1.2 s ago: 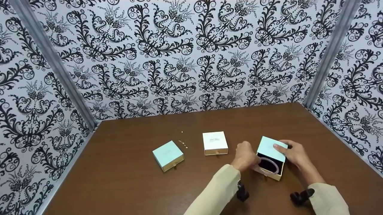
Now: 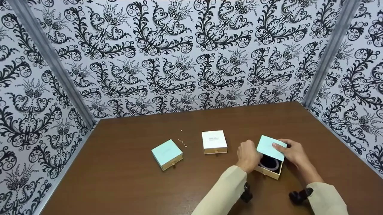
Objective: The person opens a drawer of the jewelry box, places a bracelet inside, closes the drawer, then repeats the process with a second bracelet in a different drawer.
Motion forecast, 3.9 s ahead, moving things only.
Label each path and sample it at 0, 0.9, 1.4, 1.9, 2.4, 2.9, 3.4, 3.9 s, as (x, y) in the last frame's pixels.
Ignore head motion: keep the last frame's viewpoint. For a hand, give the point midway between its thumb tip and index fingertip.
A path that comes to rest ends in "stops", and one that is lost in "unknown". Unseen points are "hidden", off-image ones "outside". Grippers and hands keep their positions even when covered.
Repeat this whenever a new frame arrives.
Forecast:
left hand: (259, 156) (262, 160) (263, 167) (263, 174) (266, 177) (266, 177) (268, 174) (268, 171)

